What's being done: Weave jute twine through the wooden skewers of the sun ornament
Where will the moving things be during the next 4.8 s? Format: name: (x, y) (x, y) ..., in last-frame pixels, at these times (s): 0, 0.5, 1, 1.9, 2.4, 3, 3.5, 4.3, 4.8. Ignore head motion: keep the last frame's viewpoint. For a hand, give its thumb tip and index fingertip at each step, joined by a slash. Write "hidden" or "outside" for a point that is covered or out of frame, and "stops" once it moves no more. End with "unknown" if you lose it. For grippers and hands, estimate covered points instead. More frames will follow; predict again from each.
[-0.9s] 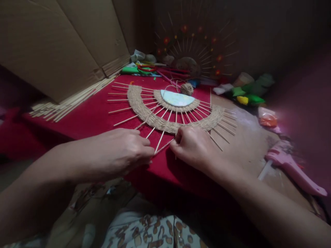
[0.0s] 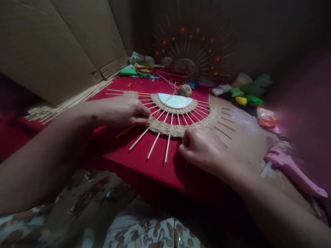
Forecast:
strand of jute twine: (151, 127) (153, 129) (149, 130) (141, 134) (134, 136) (132, 149) (132, 153) (137, 122) (126, 119)
right hand: (185, 145)/(186, 148) (183, 137)/(181, 141) (166, 133)/(160, 131) (166, 130)/(162, 129) unknown

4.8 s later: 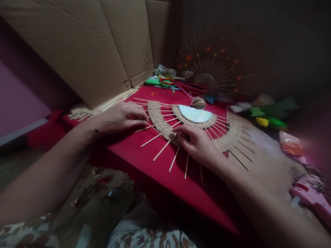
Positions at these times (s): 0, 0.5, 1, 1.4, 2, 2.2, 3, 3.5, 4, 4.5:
woven skewer sun ornament: (191, 130) (193, 127) (192, 127) (191, 125) (191, 128) (193, 129) (194, 133) (194, 135) stops
strand of jute twine: (151, 127) (153, 128) (189, 97) (173, 107) (192, 95) (165, 109) (150, 126) (145, 127) (138, 133) (147, 117)
left hand: (149, 125)/(148, 126) (149, 124)/(146, 128) (152, 124)/(150, 127) (151, 120)/(151, 123) (152, 122)/(150, 126) (151, 122)/(150, 125) (146, 123)/(145, 126) (140, 123)/(139, 126) (132, 129)/(130, 133) (143, 119)/(143, 120)
right hand: (179, 135)/(173, 134) (181, 134)/(179, 133) (194, 106)/(188, 102) (177, 105)/(174, 108) (197, 98)/(193, 99) (172, 110)/(167, 112) (161, 124)/(161, 120) (153, 128)/(149, 121) (157, 125)/(152, 117) (150, 140)/(149, 118)

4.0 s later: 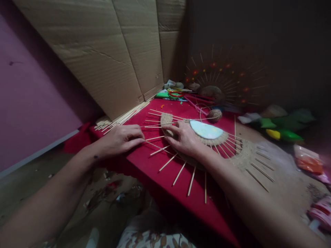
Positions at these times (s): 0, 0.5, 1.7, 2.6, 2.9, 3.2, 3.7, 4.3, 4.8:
woven skewer sun ornament: (202, 147) (201, 148) (210, 143) (206, 141) (209, 142) (210, 142) (207, 141) (207, 140) (208, 143)
strand of jute twine: (150, 143) (158, 128) (179, 115) (178, 114) (179, 114) (178, 115) (178, 116) (167, 118) (160, 117)
left hand: (145, 140)/(143, 143) (154, 130)/(154, 131) (176, 125)/(175, 124) (175, 122)/(174, 122) (176, 122)/(174, 123) (175, 122)/(174, 123) (173, 123)/(174, 124) (164, 124)/(164, 124) (155, 132)/(147, 134)
right hand: (166, 136)/(162, 128) (160, 150)/(160, 130) (186, 146)/(180, 133) (187, 140)/(179, 134) (190, 140)/(181, 134) (192, 142)/(182, 135) (191, 129)/(187, 127) (173, 131)/(169, 131) (167, 134)/(166, 136)

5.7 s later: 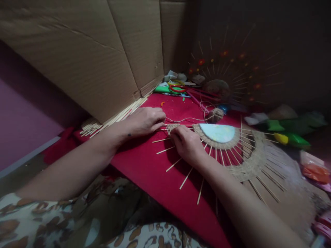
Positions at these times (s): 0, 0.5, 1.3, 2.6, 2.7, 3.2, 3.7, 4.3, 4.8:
strand of jute twine: (168, 119) (159, 112) (157, 112) (160, 114) (160, 114) (160, 113) (158, 115) (162, 117) (188, 102)
left hand: (163, 123)/(158, 126) (157, 119)/(153, 120) (148, 123)/(144, 126) (152, 127)/(150, 130) (151, 126)/(150, 130) (153, 127)/(151, 133) (150, 128)/(151, 132) (157, 133)/(153, 137) (179, 116)/(175, 120)
right hand: (173, 134)/(170, 137) (171, 132)/(166, 128) (168, 127)/(166, 127) (169, 123)/(166, 125) (168, 123)/(166, 125) (163, 123)/(164, 125) (164, 122)/(164, 124) (167, 122)/(165, 122) (175, 120)/(169, 120)

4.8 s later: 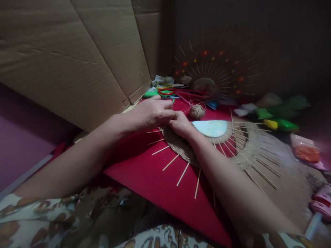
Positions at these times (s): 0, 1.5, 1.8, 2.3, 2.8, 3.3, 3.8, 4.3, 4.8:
strand of jute twine: (175, 103) (167, 116) (176, 125) (183, 125) (182, 127) (177, 137) (165, 149) stops
left hand: (168, 118)/(166, 123) (159, 127)/(159, 127) (159, 126)/(158, 128) (162, 127)/(161, 127) (163, 136)/(163, 136) (166, 138)/(168, 140) (166, 144)/(166, 147) (164, 148)/(165, 152) (164, 161)/(162, 160)
right hand: (166, 123)/(161, 124) (168, 125)/(170, 133) (177, 141)/(174, 147) (178, 140)/(176, 150) (178, 143)/(175, 150) (177, 144)/(177, 153) (172, 155)/(168, 155) (170, 159)/(167, 160) (170, 161)/(166, 159)

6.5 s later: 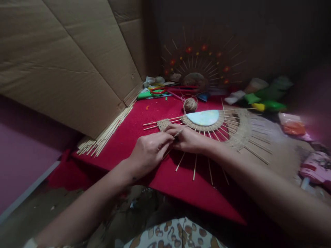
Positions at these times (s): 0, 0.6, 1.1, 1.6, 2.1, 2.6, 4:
strand of jute twine: (175, 136) (186, 134) (189, 142) (192, 145) (192, 148) (182, 154) (187, 154)
left hand: (172, 144)/(175, 143) (168, 135)/(169, 134) (169, 139)/(171, 139) (178, 153)/(182, 155) (180, 159)/(179, 163) (179, 165)/(181, 169) (183, 164)/(182, 166)
right hand: (167, 145)/(165, 145) (176, 145)/(173, 149) (185, 156)/(183, 161) (189, 161)/(186, 165) (190, 166)/(186, 168) (181, 157)/(180, 158) (194, 161)/(186, 160)

